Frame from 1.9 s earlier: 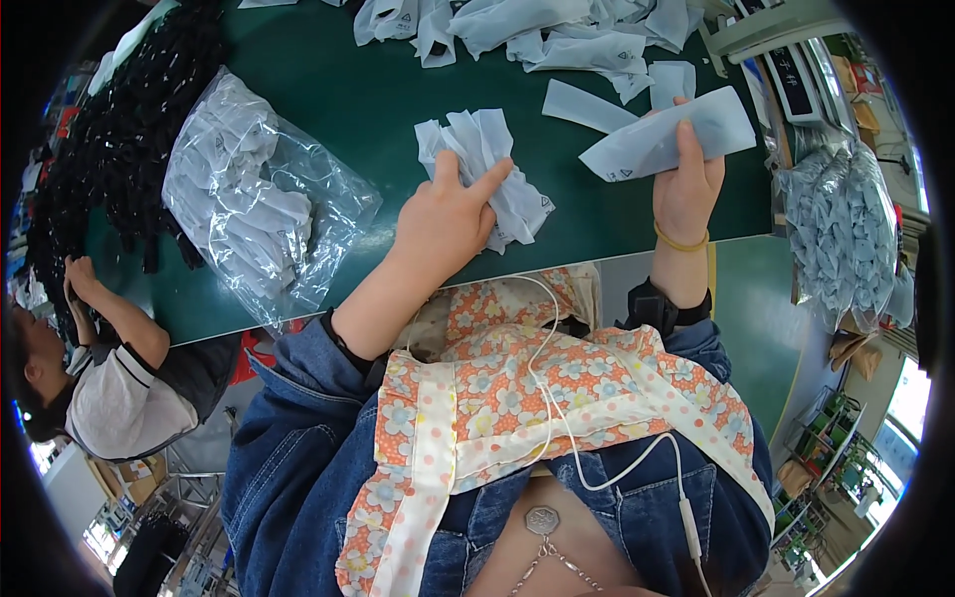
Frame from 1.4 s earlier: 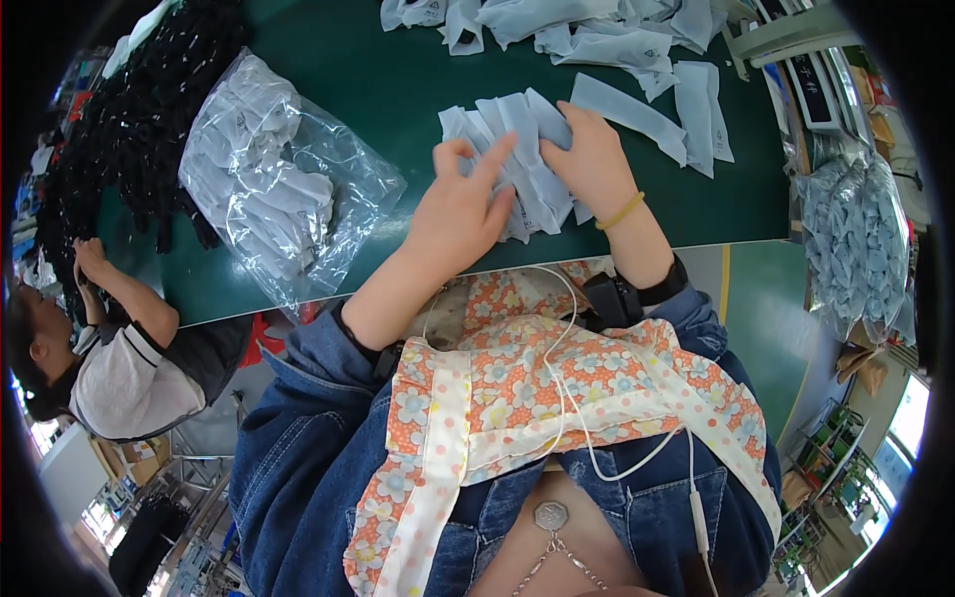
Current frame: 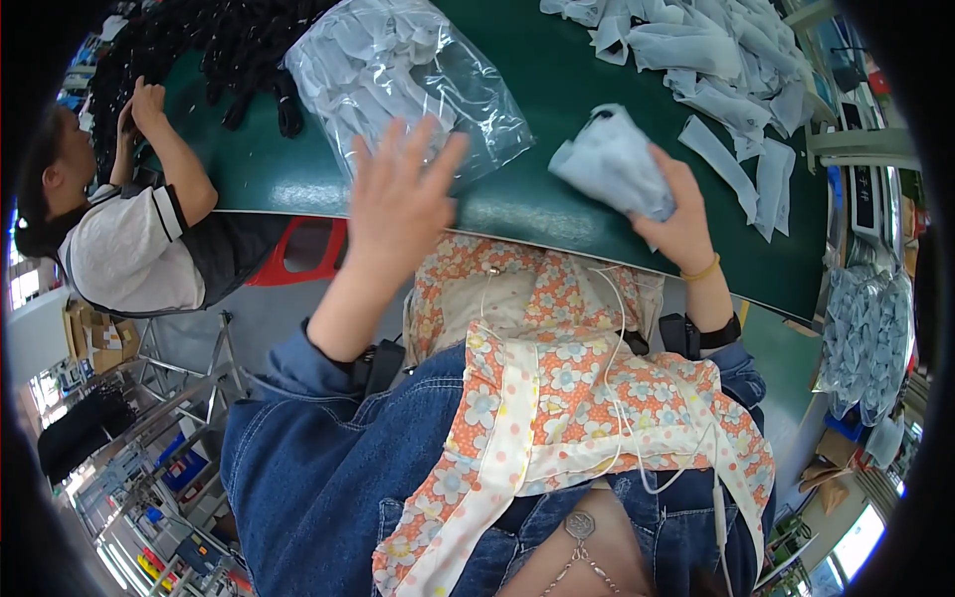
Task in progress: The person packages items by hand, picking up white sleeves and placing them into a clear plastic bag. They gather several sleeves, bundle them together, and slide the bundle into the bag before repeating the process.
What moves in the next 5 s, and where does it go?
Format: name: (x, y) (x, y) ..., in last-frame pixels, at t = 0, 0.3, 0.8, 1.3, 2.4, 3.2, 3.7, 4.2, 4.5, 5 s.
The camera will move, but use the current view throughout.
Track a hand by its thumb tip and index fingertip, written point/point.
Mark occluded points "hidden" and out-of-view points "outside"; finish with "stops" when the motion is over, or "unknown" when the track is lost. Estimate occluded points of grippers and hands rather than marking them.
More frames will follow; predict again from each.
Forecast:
clear plastic bag of sleeves: (400, 87) (389, 101) (379, 90) (384, 78) (372, 75) (391, 86) stops
bundle of white sleeves: (612, 164) (539, 183) (407, 152) (437, 97) hidden hidden hidden hidden hidden hidden
white sleeve: hidden hidden hidden hidden hidden (599, 95) (599, 95) (599, 95) (597, 91) (559, 141)
left hand: (450, 203)/(471, 145) (371, 176)/(372, 155) (419, 231)/(419, 220) (417, 144)/(410, 106) (480, 105)/(493, 64) (608, 219)/(643, 202) (688, 368)/(708, 380) (586, 330)/(608, 318) (624, 148)/(612, 133) (629, 78)/(615, 89)
right hand: (636, 217)/(649, 144) (585, 227)/(598, 153) (448, 198)/(451, 127) (447, 142)/(487, 89) (520, 125)/(522, 123) (649, 59)/(660, 35) (735, 127)/(749, 114) (723, 183)/(728, 164) (712, 140)/(724, 116) (679, 114)/(695, 104)

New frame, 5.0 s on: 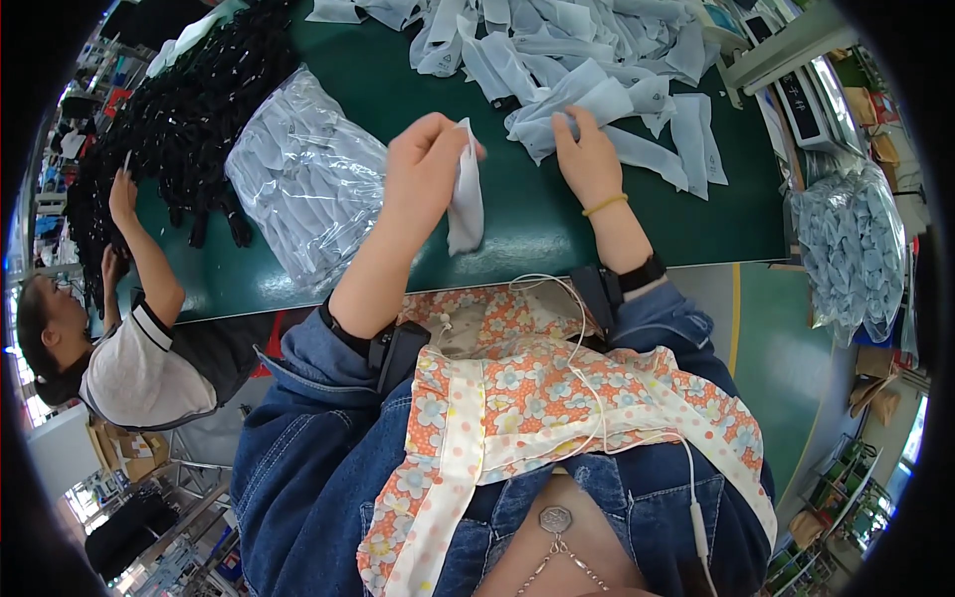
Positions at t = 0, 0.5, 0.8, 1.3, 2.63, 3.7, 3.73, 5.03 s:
white sleeve: (466, 191) (486, 190) hidden hidden hidden hidden hidden hidden
white sleeve: (567, 122) (525, 185) hidden hidden hidden hidden hidden hidden
white sleeve: (648, 155) (648, 155) (648, 155) (648, 155) (629, 149) (525, 189) (526, 189) hidden
left hand: (470, 135)/(467, 147) (485, 215)/(456, 185) (495, 231)/(472, 202) (514, 245)/(496, 199) (515, 242)/(507, 197) (526, 250)/(525, 211) (528, 250)/(528, 211) (525, 251)/(535, 203)
right hand: (557, 128)/(572, 109) (523, 202)/(548, 150) (498, 221)/(515, 176) (502, 221)/(512, 188) (610, 163)/(615, 134) (536, 138)/(537, 154) (537, 120)/(541, 139) (581, 149)/(587, 127)

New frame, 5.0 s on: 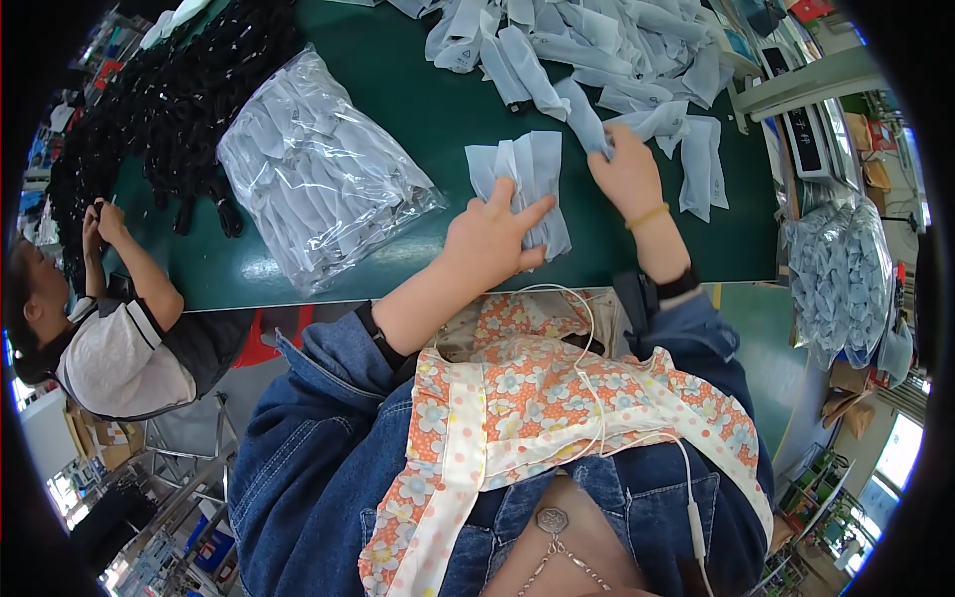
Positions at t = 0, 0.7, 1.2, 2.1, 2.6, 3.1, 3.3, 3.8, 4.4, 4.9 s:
clear plastic bag of sleeves: (319, 172) (319, 172) (319, 172) (319, 172) (320, 174) (322, 181) (320, 179) (300, 176) (314, 173) (324, 172)
bundle of white sleeves: (519, 187) (527, 184) (531, 188) (499, 199) (378, 287) (388, 271) (382, 281) (325, 216) hidden hidden
white sleeve: (583, 119) (619, 160) (567, 170) hidden hidden hidden hidden hidden hidden hidden
left hand: (536, 251)/(550, 204) (540, 245)/(553, 200) (528, 232)/(513, 188) (461, 262)/(472, 227) (307, 268)/(304, 260) (311, 276)/(308, 269) (309, 279)/(306, 270) (303, 266)/(292, 251) (296, 302)/(276, 279) (302, 311)/(289, 287)
right hand: (598, 156)/(605, 135) (605, 198)/(612, 172) (563, 197)/(577, 171) (537, 245)/(508, 186) (431, 296)/(373, 277) (438, 290)/(390, 266) (429, 292)/(382, 277) (361, 245)/(331, 197) (298, 294)/(265, 237) (327, 279)/(286, 236)

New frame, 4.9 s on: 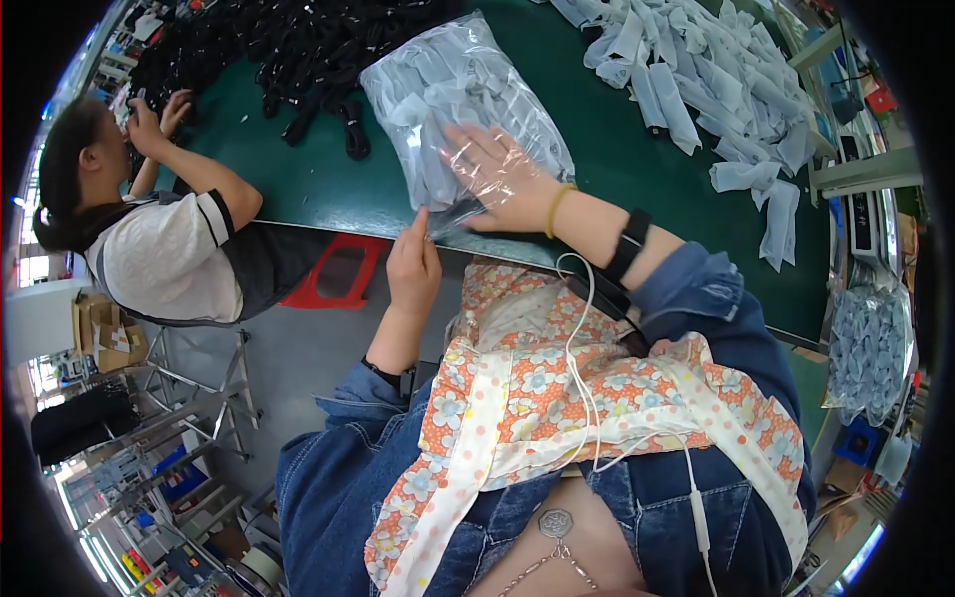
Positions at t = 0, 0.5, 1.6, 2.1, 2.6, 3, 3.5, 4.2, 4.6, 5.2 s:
bundle of white sleeves: hidden hidden hidden hidden hidden hidden hidden (686, 135) (693, 176) (677, 194)
white sleeve: hidden hidden (721, 140) (705, 149) (710, 148) (707, 168) (701, 169) hidden hidden hidden
white sleeve with black item: hidden hidden hidden hidden outside (570, 46) (592, 72) (523, 20) stops
white sleeve: hidden hidden hidden hidden hidden hidden hidden (697, 98) (733, 127) (708, 138)
left hand: (423, 238)/(422, 209) (425, 256)/(424, 227) (647, 34)/(640, 31) (621, 12)/(615, 6) outside outside/(712, 1) (751, 17)/(746, 31) (678, 146)/(664, 109) (680, 190)/(663, 166) (660, 206)/(649, 185)
right hand: (468, 213)/(444, 155) (671, 79)/(675, 61) (723, 120)/(717, 127) (702, 125)/(701, 133) (708, 123)/(707, 130) (706, 137)/(703, 145) (701, 139)/(698, 147) (707, 188)/(707, 154) (710, 192)/(711, 169) (673, 228)/(672, 208)

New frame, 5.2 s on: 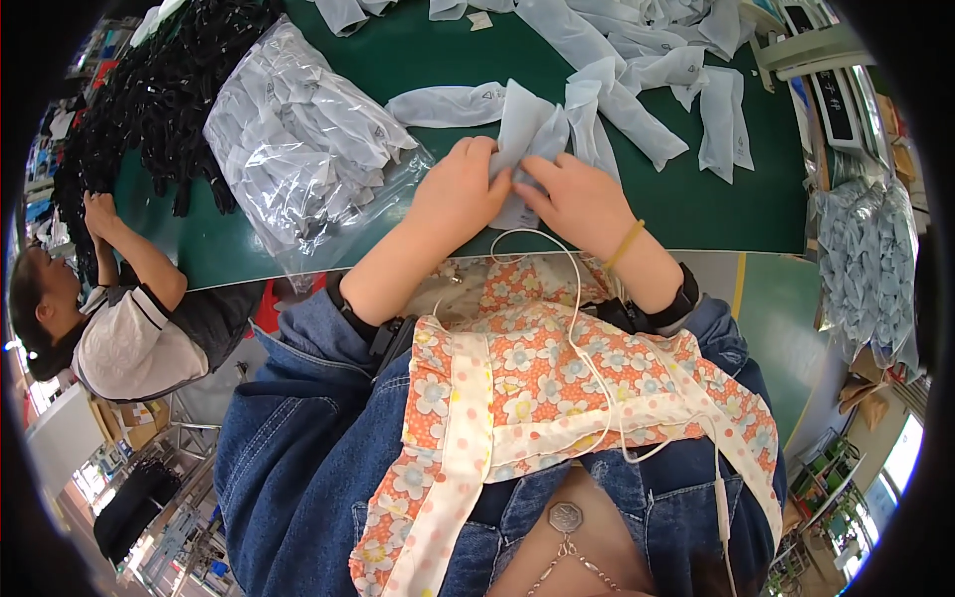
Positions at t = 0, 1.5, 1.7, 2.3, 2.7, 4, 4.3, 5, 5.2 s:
white sleeve: (637, 122) (637, 122) (637, 122) (637, 122) (637, 122) (637, 122) (611, 99) (553, 135) hidden
left hand: (507, 177)/(486, 154) (545, 187)/(533, 153) (516, 178)/(522, 149) (491, 153)/(502, 148) (486, 171)/(495, 150) (543, 180)/(538, 131) (540, 185)/(554, 153) (539, 184)/(559, 146) (530, 185)/(557, 146)
right hand: (539, 195)/(533, 169) (560, 164)/(568, 133) (571, 160)/(580, 117) (539, 168)/(559, 114) (540, 162)/(563, 107) (560, 160)/(560, 127) (596, 145)/(598, 120) (566, 153)/(570, 142) (589, 121)/(589, 105)

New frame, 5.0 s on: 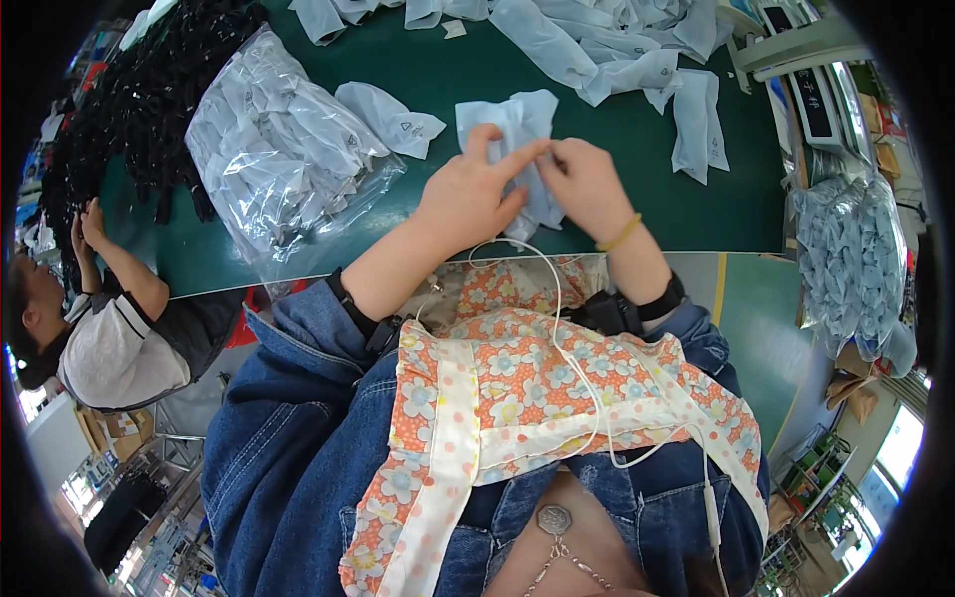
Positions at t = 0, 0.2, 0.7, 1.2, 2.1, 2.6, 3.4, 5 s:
clear plastic bag of sleeves: (286, 155) (286, 155) (286, 155) (286, 155) (286, 155) (277, 149) (260, 145) (266, 137)
bundle of white sleeves: (510, 152) (515, 158) (519, 160) (504, 157) (507, 164) (371, 250) hidden hidden
white sleeve: (630, 76) (630, 76) (614, 170) (541, 135) hidden hidden hidden hidden
left hand: (520, 190)/(542, 151) (511, 190)/(539, 152) (516, 191)/(545, 154) (466, 187)/(459, 162) (498, 191)/(520, 132) (293, 226)/(284, 189) (281, 203)/(282, 155) (304, 232)/(304, 201)
right hand: (547, 159)/(551, 149) (571, 128)/(572, 112) (630, 153)/(624, 122) (522, 185)/(555, 124) (537, 198)/(512, 136) (449, 261)/(374, 209) (303, 172)/(275, 133) (377, 178)/(379, 164)

